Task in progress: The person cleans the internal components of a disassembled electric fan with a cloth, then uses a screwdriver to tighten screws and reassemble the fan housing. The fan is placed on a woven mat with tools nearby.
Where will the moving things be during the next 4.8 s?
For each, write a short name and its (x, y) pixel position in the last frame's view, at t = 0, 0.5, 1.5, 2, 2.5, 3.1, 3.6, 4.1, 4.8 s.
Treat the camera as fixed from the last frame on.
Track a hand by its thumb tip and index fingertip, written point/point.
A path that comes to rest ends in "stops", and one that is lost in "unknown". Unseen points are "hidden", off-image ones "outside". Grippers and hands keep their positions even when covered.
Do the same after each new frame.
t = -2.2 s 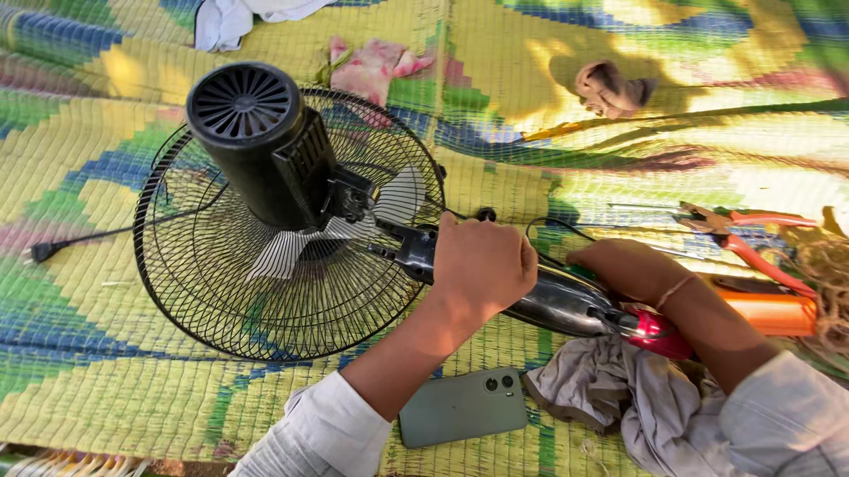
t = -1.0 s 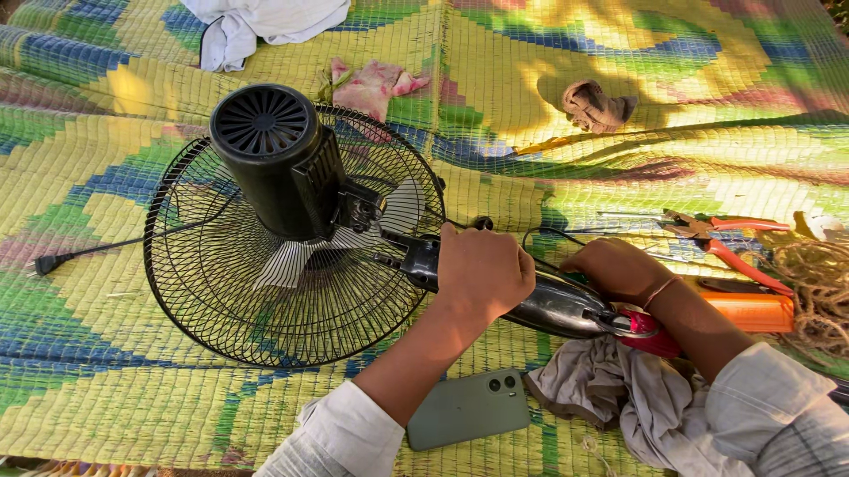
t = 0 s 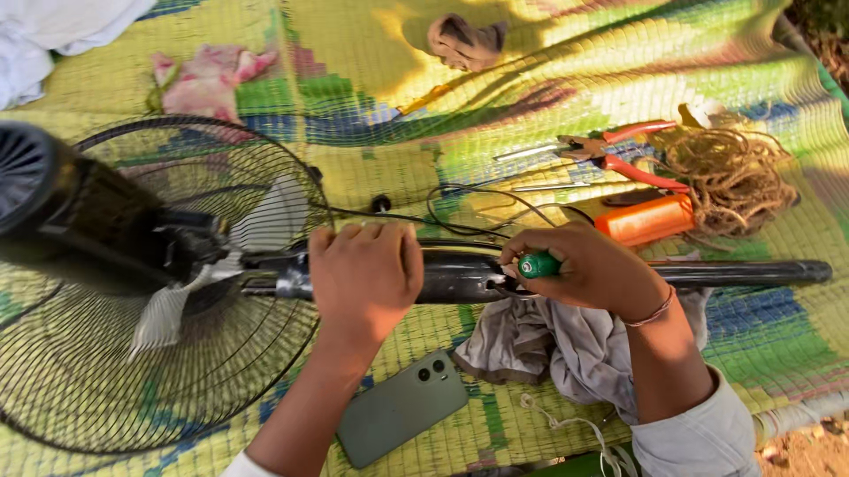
green-handled screwdriver: (536, 266) (527, 273) (536, 244) (681, 270) (709, 294) (624, 295) (545, 261) (486, 265) (560, 244)
left hand: (411, 230)/(400, 236) (392, 231)/(383, 245) (378, 230)/(372, 245) (387, 227)/(373, 253) (388, 225)/(376, 251) (390, 225)/(380, 245) (389, 225)/(373, 262) stops
right hand: (521, 288)/(508, 267) (528, 291)/(501, 268) (522, 256)/(507, 235) (764, 310)/(644, 300) (722, 330)/(673, 325) (608, 311)/(593, 308) (521, 275)/(513, 235) (503, 269)/(490, 242) (515, 265)/(488, 255)

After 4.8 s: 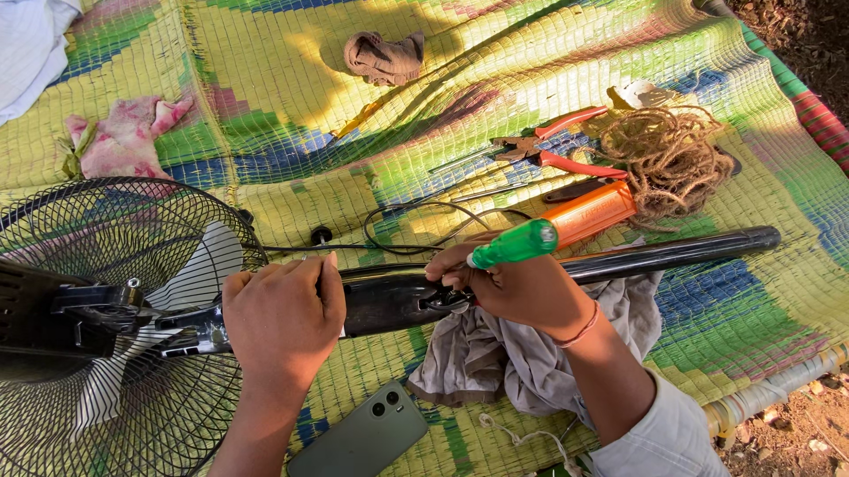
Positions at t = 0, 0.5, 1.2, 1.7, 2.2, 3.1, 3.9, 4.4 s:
green-handled screwdriver: (504, 248) (487, 234) (470, 365) (422, 425) (425, 455) (489, 280) (467, 251) (510, 239)
left hand: (328, 257)/(319, 293) (331, 258)/(324, 289) (330, 255)/(324, 286) (331, 249)/(326, 272) (337, 249)/(330, 266) (328, 251)/(323, 281) (333, 244)/(321, 287) (345, 237)/(337, 282)
right hand: (464, 274)/(434, 269) (442, 274)/(445, 269) (454, 322)/(436, 247) (486, 408)/(471, 395) (459, 445)/(426, 447) (500, 279)/(504, 258) (454, 273)/(449, 246) (453, 261)/(456, 248)

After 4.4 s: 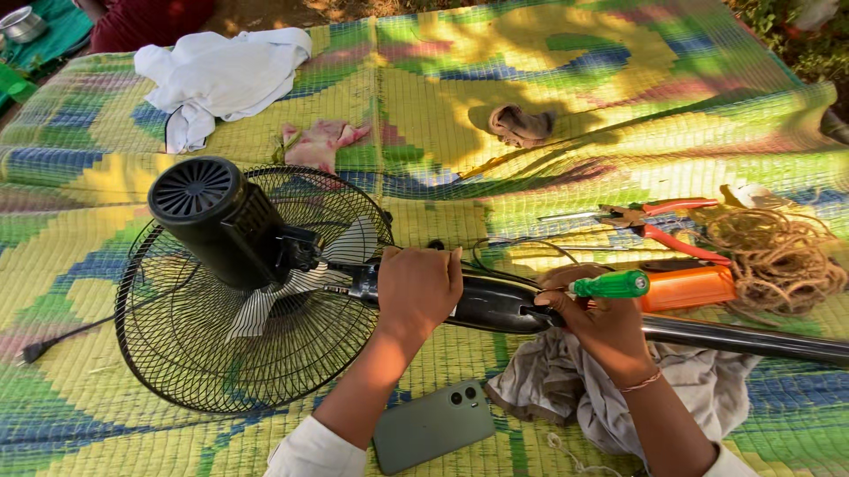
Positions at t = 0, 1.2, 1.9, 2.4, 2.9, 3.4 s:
green-handled screwdriver: (601, 286) (588, 299) (603, 312) (596, 323) (568, 297) (572, 280)
right hand: (543, 295)/(548, 285) (555, 302)/(539, 296) (541, 310)/(535, 304) (548, 309)/(543, 296) (530, 290)/(547, 294) (526, 295)/(533, 290)

